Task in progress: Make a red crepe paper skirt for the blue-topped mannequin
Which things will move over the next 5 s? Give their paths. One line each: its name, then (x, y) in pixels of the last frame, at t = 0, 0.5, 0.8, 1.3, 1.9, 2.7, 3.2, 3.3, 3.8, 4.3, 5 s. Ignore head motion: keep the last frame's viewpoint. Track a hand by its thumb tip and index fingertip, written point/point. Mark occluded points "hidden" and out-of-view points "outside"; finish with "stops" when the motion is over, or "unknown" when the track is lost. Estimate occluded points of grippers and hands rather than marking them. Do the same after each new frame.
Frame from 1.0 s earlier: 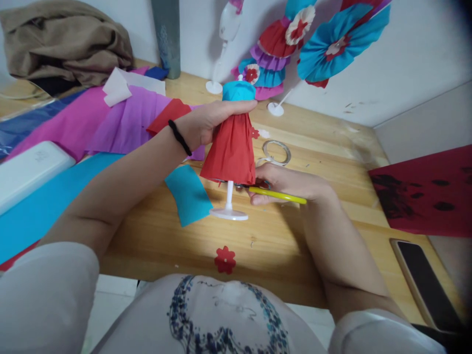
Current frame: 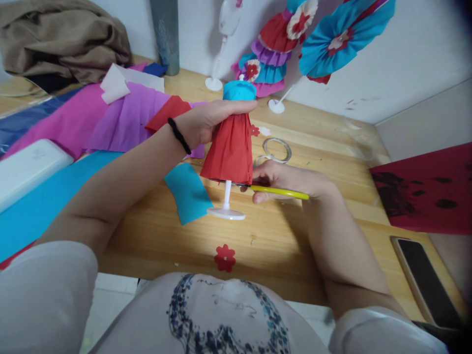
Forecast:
mannequin with blue top and red skirt: (233, 139) (232, 137) (234, 140) (235, 141) (235, 142) (235, 144) (234, 146) (234, 146) (230, 119) (227, 107) (226, 114)
scissors with red and yellow handles: (262, 189) (264, 193) (262, 191) (260, 190) (260, 192) (260, 191) (258, 195) (260, 195) (262, 196) (273, 187) (277, 185)
left hand: (256, 105)/(253, 117) (254, 100)/(254, 112) (257, 102)/(255, 112) (258, 104)/(259, 115) (256, 107)/(254, 117) (256, 109)/(254, 120) (255, 112)/(255, 121) (257, 112)/(255, 123) (262, 85)/(254, 95) (260, 68)/(250, 84) (253, 79)/(248, 85)
right hand: (253, 207)/(252, 200) (262, 218)/(248, 202) (255, 213)/(249, 200) (249, 211)/(250, 201) (249, 212)/(251, 200) (248, 210)/(253, 200) (262, 221)/(261, 202) (264, 223)/(261, 202) (248, 208)/(254, 199) (259, 205)/(261, 186) (262, 204)/(259, 184)

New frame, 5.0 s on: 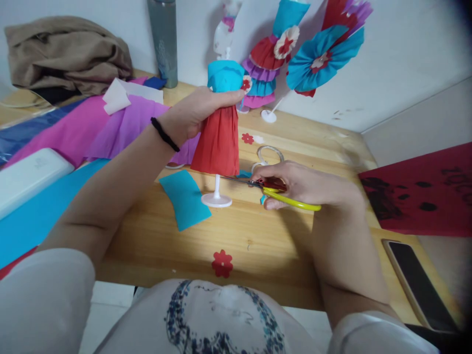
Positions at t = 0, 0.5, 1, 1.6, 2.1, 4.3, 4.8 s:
mannequin with blue top and red skirt: (221, 126) (223, 134) (225, 137) (226, 138) (226, 118) (256, 101) (254, 103)
scissors with red and yellow handles: (270, 191) (266, 191) (265, 193) (265, 196) (268, 200) (253, 192) (268, 191)
left hand: (245, 95)/(239, 101) (249, 104)/(241, 108) (253, 108)/(242, 112) (250, 112)/(243, 115) (253, 87)/(242, 96) (255, 121)/(247, 110) (253, 125)/(253, 104)
right hand: (256, 209)/(254, 190) (253, 210)/(249, 193) (254, 212)/(252, 200) (256, 215)/(252, 206) (264, 225)/(253, 208) (237, 201)/(245, 195) unknown

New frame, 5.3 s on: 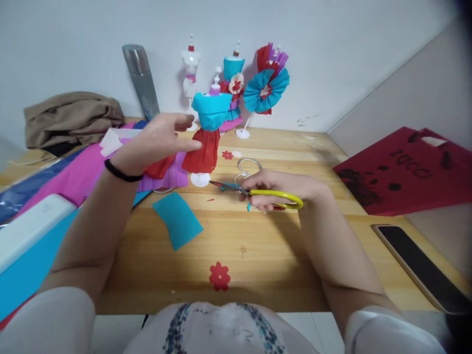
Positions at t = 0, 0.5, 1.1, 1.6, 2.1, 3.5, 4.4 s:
scissors with red and yellow handles: (257, 195) (275, 199) (303, 193) (289, 195) (296, 199) (221, 226) (209, 224)
left hand: (200, 144)/(199, 130) (233, 186)/(221, 192) (221, 165)/(204, 176) (229, 171)/(217, 179) (212, 199)/(207, 201) (206, 179)/(194, 181) (210, 182)/(206, 186)
right hand: (245, 205)/(251, 207) (262, 204)/(254, 212) (295, 202)/(283, 208) (276, 207)/(281, 210) (284, 214)/(282, 212) (217, 230)/(225, 229) (230, 188)/(221, 191)

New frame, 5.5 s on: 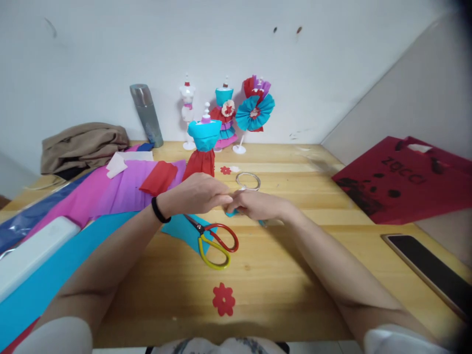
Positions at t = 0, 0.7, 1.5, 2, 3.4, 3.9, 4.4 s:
pale pinkish-white crepe paper strip: (116, 165) (116, 165) (116, 165) hidden hidden hidden (116, 148)
blue crepe paper trimmings: (235, 212) (250, 210) stops
left hand: (230, 199)/(214, 204) (234, 182)/(213, 194) (244, 212)/(233, 219) unknown
right hand: (241, 207)/(234, 217) (246, 182)/(237, 178) (242, 181)/(240, 187) (240, 181)/(244, 188) (213, 249)/(211, 239) stops

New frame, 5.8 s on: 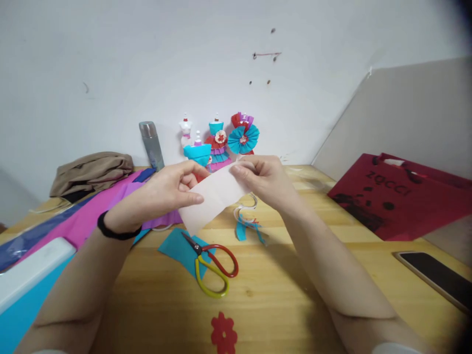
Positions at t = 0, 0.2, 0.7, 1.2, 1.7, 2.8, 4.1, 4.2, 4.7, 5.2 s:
pale pinkish-white crepe paper strip: (212, 196) (217, 193) (214, 184) (221, 179) (215, 186) (211, 191) (210, 173) (210, 174) (196, 208) (220, 209)
left hand: (204, 198)/(207, 185) (210, 208)/(209, 208) (204, 200)/(199, 202) (191, 204)/(186, 202) (184, 198)/(177, 199) (196, 190)/(184, 195) (171, 167)/(175, 161) (170, 163)/(175, 164) (194, 186)/(197, 179) (190, 180)/(196, 173)
right hand: (230, 167)/(240, 181) (240, 156)/(251, 173) (243, 153)/(259, 167) (263, 147)/(275, 159) (253, 176)/(269, 182) (225, 198)/(230, 193) (241, 175)/(247, 173) (244, 177)/(247, 177) (224, 176)/(222, 188) (207, 201)/(209, 204)

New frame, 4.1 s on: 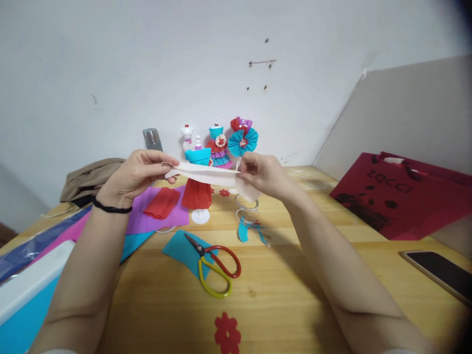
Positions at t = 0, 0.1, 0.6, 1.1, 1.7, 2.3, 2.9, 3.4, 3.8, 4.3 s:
pale pinkish-white crepe paper strip: (211, 175) (211, 176) (197, 208) (221, 209) (217, 194) (222, 182) (215, 181) (216, 184) stops
left hand: (174, 170)/(178, 165) (173, 167)/(178, 167) (196, 187)/(198, 181) (192, 182)/(198, 175) (188, 177)/(194, 172) (182, 175)/(179, 181) (186, 182)/(188, 183) (192, 185)/(187, 189) stops
right hand: (241, 176)/(247, 175) (244, 178)/(247, 178) (224, 178)/(222, 189) (208, 201)/(210, 204) (220, 213)/(211, 199) (228, 189)/(228, 193) (228, 180)/(241, 188) (228, 186)/(232, 193) (227, 187)/(237, 193) (227, 193)/(234, 197)

